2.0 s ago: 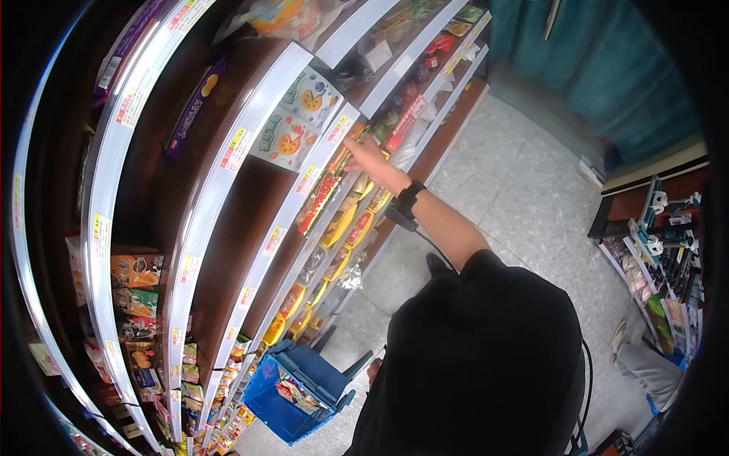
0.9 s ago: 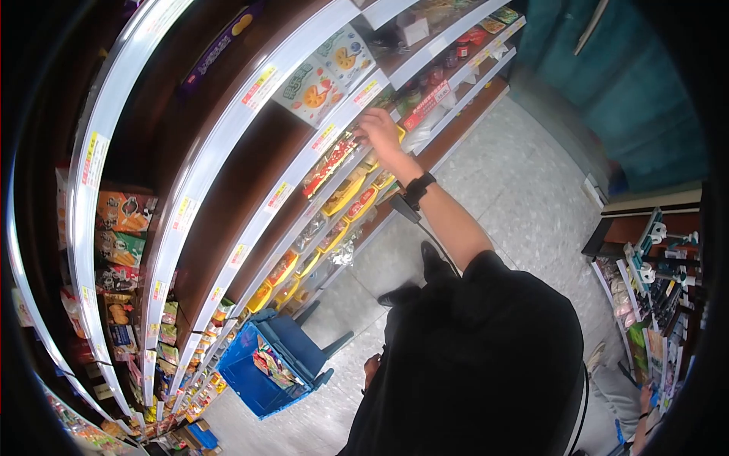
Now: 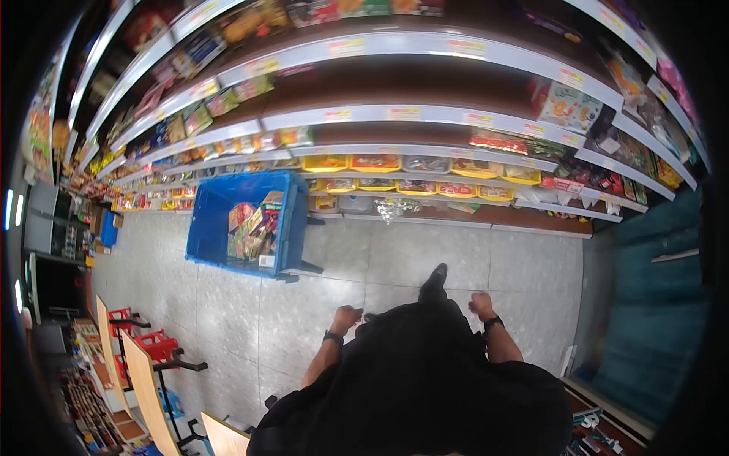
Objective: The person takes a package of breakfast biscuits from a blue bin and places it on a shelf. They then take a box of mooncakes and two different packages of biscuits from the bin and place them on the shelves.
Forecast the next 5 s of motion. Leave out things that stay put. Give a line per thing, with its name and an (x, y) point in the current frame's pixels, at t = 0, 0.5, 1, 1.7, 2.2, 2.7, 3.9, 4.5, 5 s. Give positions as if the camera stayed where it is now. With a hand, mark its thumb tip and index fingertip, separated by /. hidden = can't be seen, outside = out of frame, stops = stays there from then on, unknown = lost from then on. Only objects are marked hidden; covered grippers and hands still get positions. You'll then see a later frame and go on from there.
left hand: (362, 309)/(360, 314) (304, 354)/(321, 361) (280, 347)/(280, 354) (210, 233)/(212, 241) (238, 245)/(237, 251) (232, 243)/(234, 248) (237, 245)/(238, 248) (251, 250)/(253, 251) (239, 241)/(242, 244)
right hand: (473, 295)/(470, 298) (416, 309)/(421, 313) (326, 275)/(330, 280) (325, 314)/(345, 306) (292, 330)/(309, 326) (297, 352)/(297, 352) (312, 366)/(314, 370) (286, 329)/(297, 333) (269, 296)/(279, 298)

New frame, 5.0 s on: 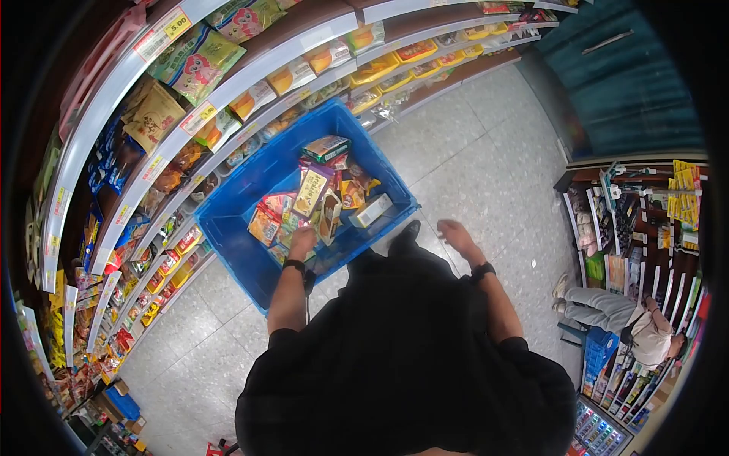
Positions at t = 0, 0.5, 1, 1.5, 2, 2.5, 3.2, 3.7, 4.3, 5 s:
purple and cream biscuit package: (310, 192) (310, 192) (316, 186) (321, 201) (296, 229) (295, 224) (382, 209) (400, 214) (382, 226) (383, 224)
left hand: (313, 229)/(316, 231) (312, 205)/(298, 198) (319, 198)/(299, 185) (318, 216)/(310, 212) (300, 233)/(289, 236) (296, 227)/(284, 229) (381, 216)/(378, 208) (372, 216)/(380, 215) (275, 242)/(278, 244) (264, 224)/(272, 222)
right hand: (439, 224)/(437, 222) (465, 273)/(461, 273) (456, 278)/(455, 279) (456, 271)/(455, 272) (449, 263)/(446, 266) (456, 255)/(452, 257) (443, 200)/(429, 204) (426, 226)/(422, 231) (401, 239)/(400, 240) (402, 241)/(401, 240)

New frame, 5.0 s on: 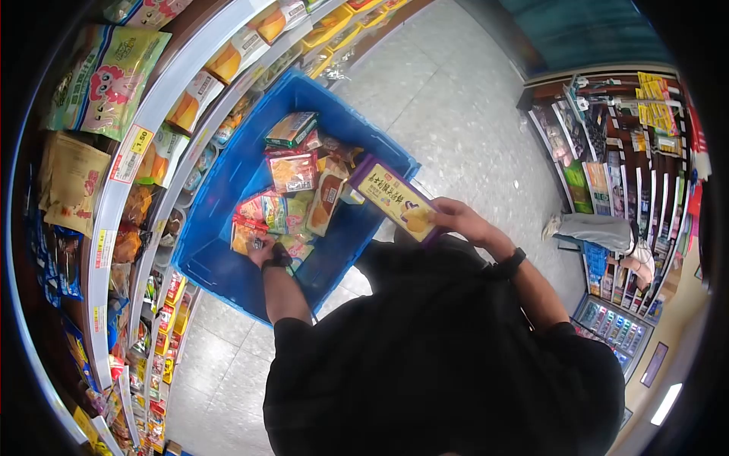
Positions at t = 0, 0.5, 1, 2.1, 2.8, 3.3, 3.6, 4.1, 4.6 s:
purple and cream biscuit package: (399, 201) (402, 205) (398, 207) (464, 143) (553, 202) (540, 234) (526, 245) (558, 228) (580, 206)
orange and red biscuit packet: (247, 236) (240, 233) (251, 227) (571, 249) (610, 238) (608, 274) (594, 289) (617, 251) (622, 208)
left hand: (246, 237)/(254, 231) (251, 236)/(249, 234) (251, 236)/(258, 232) (515, 202)/(498, 147) (584, 188)/(568, 147) (555, 270)/(559, 166) (538, 279)/(549, 180) (583, 251)/(581, 181) (599, 202)/(596, 159)
right hand: (430, 215)/(424, 212) (432, 217)/(426, 215) (430, 220)/(424, 215) (491, 167)/(480, 168) (564, 196)/(551, 186) (549, 222)/(535, 216) (535, 231)/(520, 225) (564, 216)/(553, 211) (586, 194)/(579, 192)

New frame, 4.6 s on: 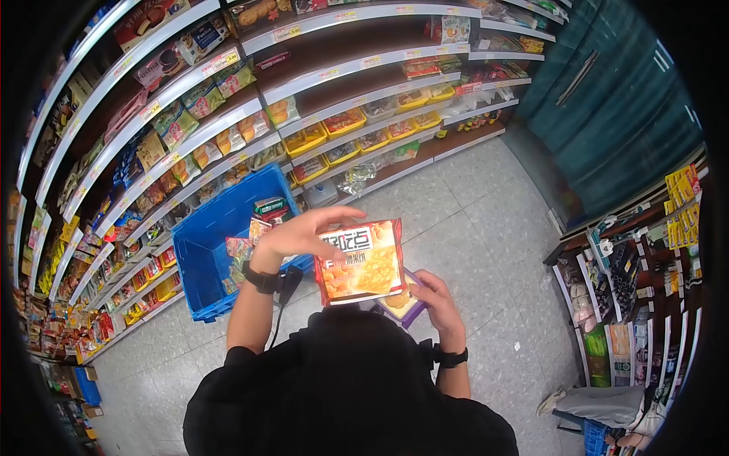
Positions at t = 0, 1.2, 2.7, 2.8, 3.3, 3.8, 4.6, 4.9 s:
purple and cream biscuit package: (401, 302) (414, 165) (442, 120) (439, 122) (429, 119) (419, 124) (450, 113) (467, 102)
orange and red biscuit packet: (360, 262) (377, 144) (414, 112) (411, 113) (400, 111) (390, 119) (426, 101) (444, 96)
left hand: (345, 259)/(365, 217) (367, 136)/(375, 130) (402, 109)/(398, 104) (400, 110)/(396, 105) (389, 108)/(385, 102) (377, 116)/(375, 109) (416, 99)/(411, 93) (433, 92)/(426, 89)
right hand: (413, 287)/(407, 286) (416, 155)/(416, 160) (436, 112)/(436, 115) (434, 115)/(431, 118) (424, 110)/(422, 114) (414, 115)/(415, 119) (443, 105)/(444, 108) (460, 93)/(461, 97)

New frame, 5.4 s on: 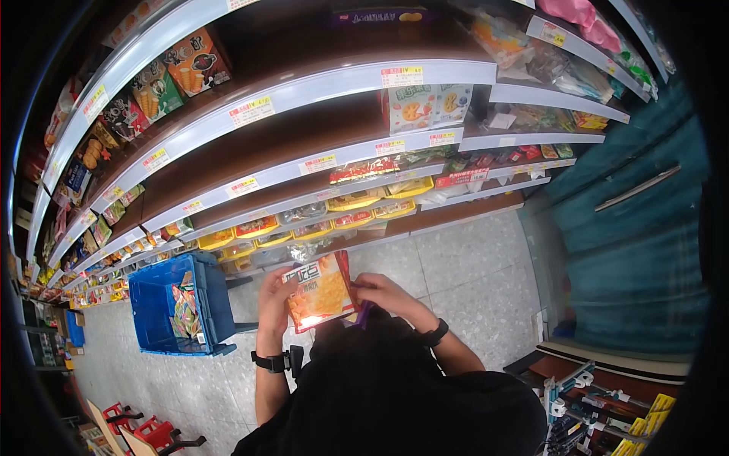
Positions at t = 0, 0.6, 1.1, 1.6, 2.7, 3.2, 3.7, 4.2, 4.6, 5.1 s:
purple and cream biscuit package: (361, 311) (365, 308) (363, 303) (367, 272) (407, 291) (417, 300) (418, 297) (407, 288) (405, 271) (365, 265)
orange and red biscuit packet: (320, 292) (325, 287) (324, 292) (316, 288) (279, 143) (305, 130) (310, 127) stops
left hand: (295, 282)/(293, 271) (306, 280)/(300, 261) (308, 284)/(301, 264) (303, 277)/(296, 259) (266, 125)/(258, 114) (294, 116)/(291, 111) (309, 136)/(298, 119) (304, 150)/(292, 122) (353, 271)/(355, 257) (311, 259)/(302, 247)
right hand: (354, 293)/(354, 297) (362, 289)/(361, 293) (363, 289)/(363, 291) (383, 279)/(387, 281) (415, 297)/(421, 298) (425, 306)/(431, 306) (424, 302)/(432, 302) (416, 294)/(423, 294) (419, 277)/(425, 276) (395, 270)/(392, 269)

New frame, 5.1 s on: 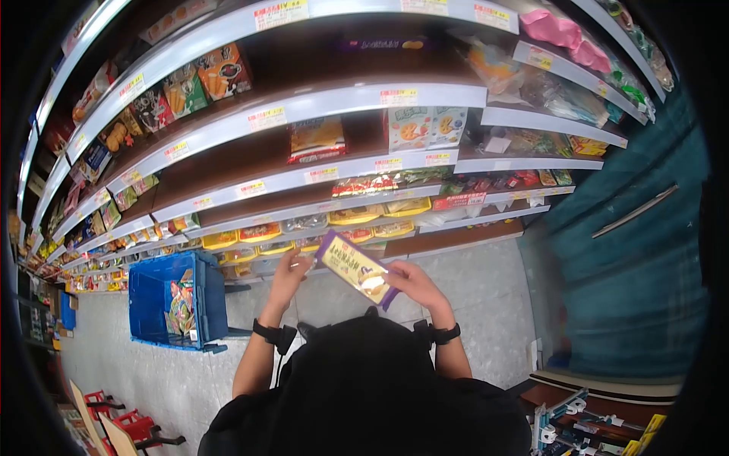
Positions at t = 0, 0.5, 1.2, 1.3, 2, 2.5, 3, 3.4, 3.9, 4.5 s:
purple and cream biscuit package: (357, 270) (343, 265) (244, 283) (230, 279) (153, 281) (160, 294) (183, 306) (229, 302) (251, 309) (261, 307)
left hand: (307, 261)/(300, 251) (318, 262)/(319, 254) (228, 290)/(233, 285) (216, 289)/(222, 283) (138, 292)/(144, 267) (146, 301)/(151, 276) (160, 323)/(160, 280) (194, 321)/(198, 287) (202, 304)/(224, 297) (210, 298)/(235, 302)
right hand: (384, 276)/(382, 276) (374, 277)/(369, 275) (265, 278)/(265, 271) (252, 276)/(254, 269) (169, 278)/(176, 270) (172, 293)/(182, 274) (217, 299)/(222, 273) (278, 312)/(282, 272) (306, 304)/(304, 283) (324, 296)/(314, 285)

